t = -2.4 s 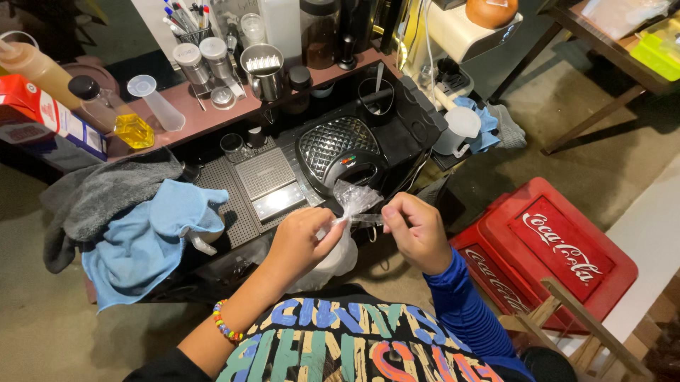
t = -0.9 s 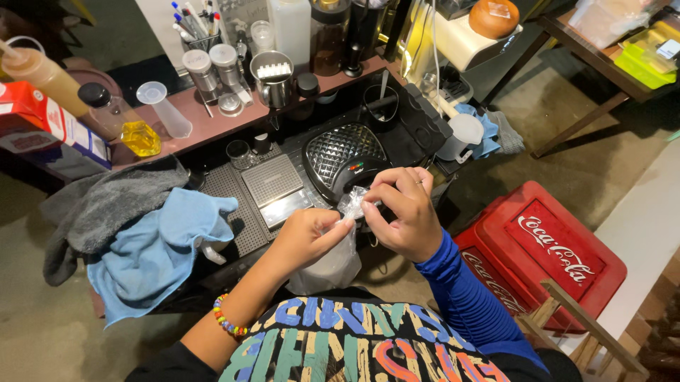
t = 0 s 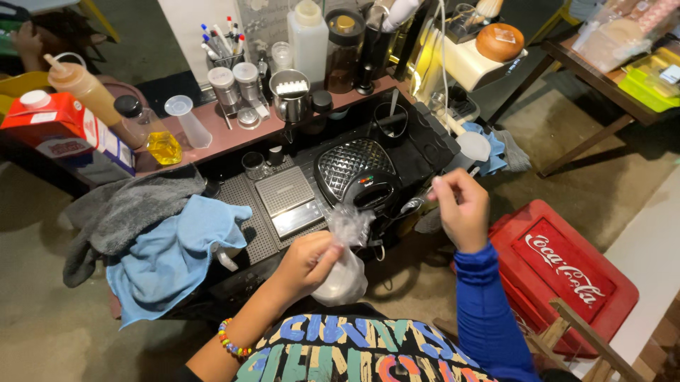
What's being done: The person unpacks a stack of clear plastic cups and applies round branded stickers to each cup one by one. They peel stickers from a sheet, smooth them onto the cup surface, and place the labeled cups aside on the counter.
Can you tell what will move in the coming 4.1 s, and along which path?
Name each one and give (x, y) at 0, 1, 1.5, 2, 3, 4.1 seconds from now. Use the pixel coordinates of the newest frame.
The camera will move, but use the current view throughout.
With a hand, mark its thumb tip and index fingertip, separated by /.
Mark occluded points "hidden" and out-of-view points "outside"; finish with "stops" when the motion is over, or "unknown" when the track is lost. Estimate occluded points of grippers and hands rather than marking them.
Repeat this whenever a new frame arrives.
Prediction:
stack of clear plastic cups in a plastic sleeve: (341, 274) (301, 286) (232, 327) (183, 380) (242, 318) (414, 239)
left hand: (339, 248)/(338, 257) (296, 254)/(302, 264) (213, 293)/(226, 302) (148, 350)/(168, 355) (226, 286)/(236, 296) (417, 211)/(412, 226)
right hand: (434, 180)/(436, 191) (381, 222)/(387, 234) (278, 237)/(265, 226) (232, 255)/(258, 273) (306, 236)/(317, 257) (489, 269)/(536, 244)

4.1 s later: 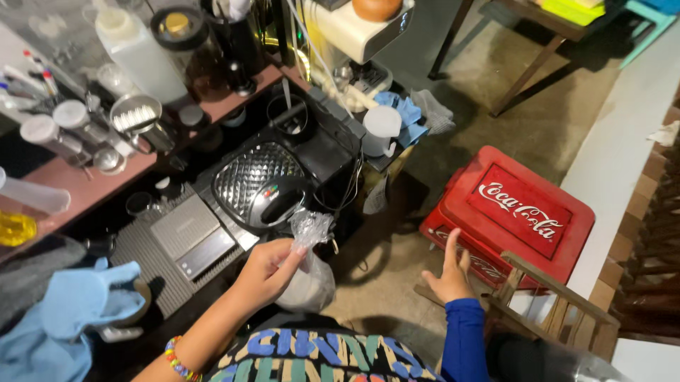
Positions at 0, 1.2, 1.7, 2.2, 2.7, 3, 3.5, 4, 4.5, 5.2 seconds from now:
stack of clear plastic cups in a plastic sleeve: (306, 281) (245, 345) (305, 313) (323, 320) (276, 342) (264, 349) (256, 357) (259, 369) (257, 366) (255, 358)
left hand: (302, 249)/(304, 264) (228, 323)/(239, 316) (328, 319)/(330, 331) (328, 325)/(328, 337) (254, 349)/(259, 352) (242, 357)/(243, 370) (228, 368)/(233, 378) outside (229, 379)/outside (255, 332)/(255, 333)
right hand: (426, 263)/(466, 228) (259, 368)/(240, 318) (308, 335)/(306, 301) (322, 346)/(320, 301) (294, 299)/(302, 290) (267, 269)/(270, 260) (277, 258)/(282, 250) (267, 262)/(271, 255) (271, 259)/(277, 252) (359, 295)/(357, 297)

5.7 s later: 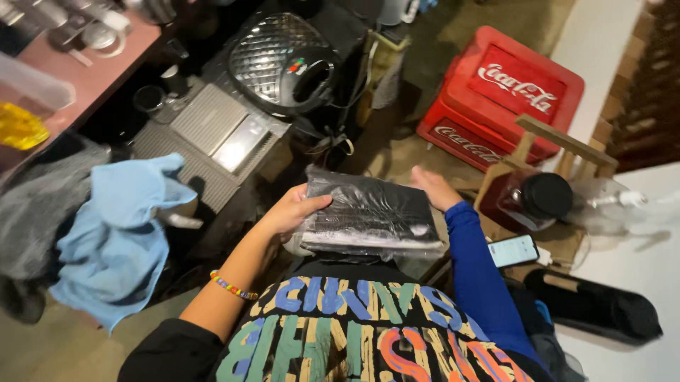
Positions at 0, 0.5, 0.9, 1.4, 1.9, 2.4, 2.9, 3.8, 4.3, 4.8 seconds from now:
stack of clear plastic cups in a plastic sleeve: (297, 244) (310, 227) (326, 226) (333, 229) (342, 228) (358, 209) (371, 200) (348, 191) (348, 198) (328, 183)
black plastic mailer package: (370, 215) (356, 203) (360, 204) (367, 218) (375, 219) (373, 168) (393, 164) (511, 89) (516, 143) (516, 143)
white sheet of round logo stickers: hidden (348, 214) (365, 209) (385, 220) (437, 220) (597, 292) (418, 220) (457, 113) (462, 127) (380, 135)
left hand: (326, 199)/(334, 195) (337, 182)/(341, 183) (349, 181)/(349, 187) (364, 194)/(364, 201) (367, 190)/(364, 201) (358, 166)/(364, 171) (383, 160)/(386, 156) (337, 151)/(344, 166) (335, 158)/(342, 174) (319, 151)/(319, 166)
right hand: (415, 167)/(407, 175) (383, 229)/(383, 219) (395, 228)/(395, 210) (408, 236)/(414, 235) (460, 260)/(464, 255) (668, 350)/(671, 349) (446, 184)/(431, 190) (519, 112)/(505, 111) (480, 117)/(471, 109) (381, 118)/(380, 116)

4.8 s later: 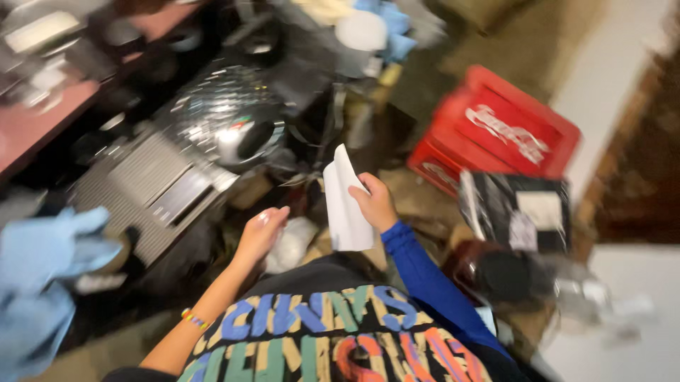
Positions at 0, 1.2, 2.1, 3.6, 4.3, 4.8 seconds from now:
stack of clear plastic cups in a plastic sleeve: (289, 245) outside outside (157, 311) (141, 322) (140, 323)
white sheet of round logo stickers: (346, 202) outside outside (202, 360) (187, 373) (190, 370)
small pitcher with a handle: (106, 265) (106, 265) (106, 265) (82, 289) (75, 296) (62, 301)
left hand: (283, 211)/(282, 226) outside/(111, 381) outside (62, 316)/(37, 335) (62, 315)/(57, 325) (59, 316)/(54, 325)
right hand: (348, 186)/(348, 182) outside outside/(51, 381) (173, 322)/(163, 250) (154, 341)/(144, 260) (159, 341)/(147, 260)

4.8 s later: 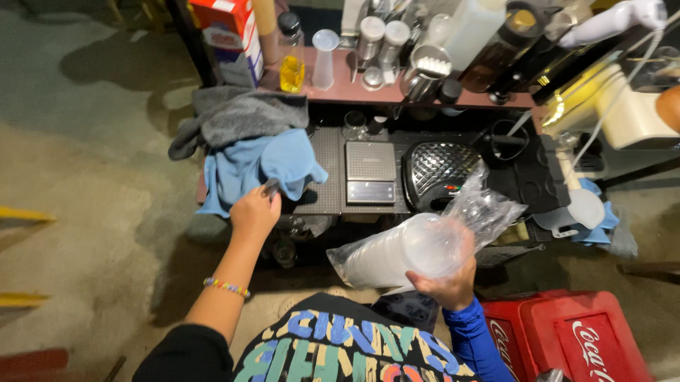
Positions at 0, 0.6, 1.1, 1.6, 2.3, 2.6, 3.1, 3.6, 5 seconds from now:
stack of clear plastic cups in a plastic sleeve: (398, 253) (415, 252) (451, 270) (483, 274) (489, 266) (485, 269) (447, 254) (430, 260) (463, 270)
white sheet of round logo stickers: (409, 310) (422, 308) (446, 320) (482, 314) (488, 304) (483, 308) (454, 306) (439, 312) (453, 309)
gray digital scale: (370, 173) (370, 173) (370, 173) (367, 167) (379, 164) (362, 205) (322, 267) (311, 249) hidden
left hand: (277, 195)/(268, 196) (298, 218)/(272, 215) (354, 200)/(337, 185) (355, 158)/(336, 164) (365, 159)/(356, 158) (346, 198)/(340, 195) (304, 263)/(304, 262) (293, 238)/(289, 239) (311, 212)/(303, 214)
right hand: (406, 274)/(442, 223) (421, 275)/(465, 227) (452, 290)/(502, 251) (487, 296)/(531, 262) (491, 286)/(535, 249) (487, 287)/(528, 251) (444, 270)/(481, 226) (436, 276)/(468, 229) (460, 293)/(501, 254)

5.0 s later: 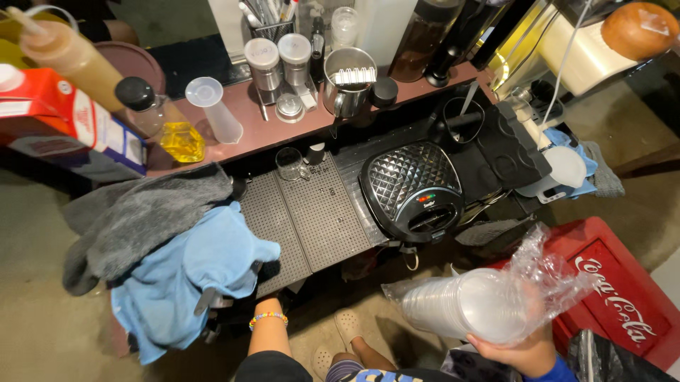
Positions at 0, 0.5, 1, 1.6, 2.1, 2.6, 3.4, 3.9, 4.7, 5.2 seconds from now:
stack of clear plastic cups in a plastic sleeve: (467, 306) (479, 300) (330, 164) (327, 154) (345, 169) (346, 182) stops
white sheet of round logo stickers: (473, 363) (512, 377) (443, 289) (395, 283) (418, 286) (410, 262) (430, 319) (426, 341) (338, 378) outside
left hand: (280, 267)/(274, 269) (394, 342)/(363, 269) (367, 205)/(283, 154) (345, 230)/(315, 202) (355, 229)/(279, 159) (405, 266)/(362, 229) (438, 275)/(435, 270) (421, 323)/(427, 313) (334, 335)/(337, 345) (340, 341)/(342, 350)
right hand: (473, 338)/(503, 277) (484, 324)/(491, 204) (404, 197)/(399, 121) (336, 253)/(332, 213) (360, 238)/(359, 157) (444, 164)/(433, 163) (484, 283)/(483, 268) (451, 322)/(450, 313) (352, 378)/(348, 369) outside

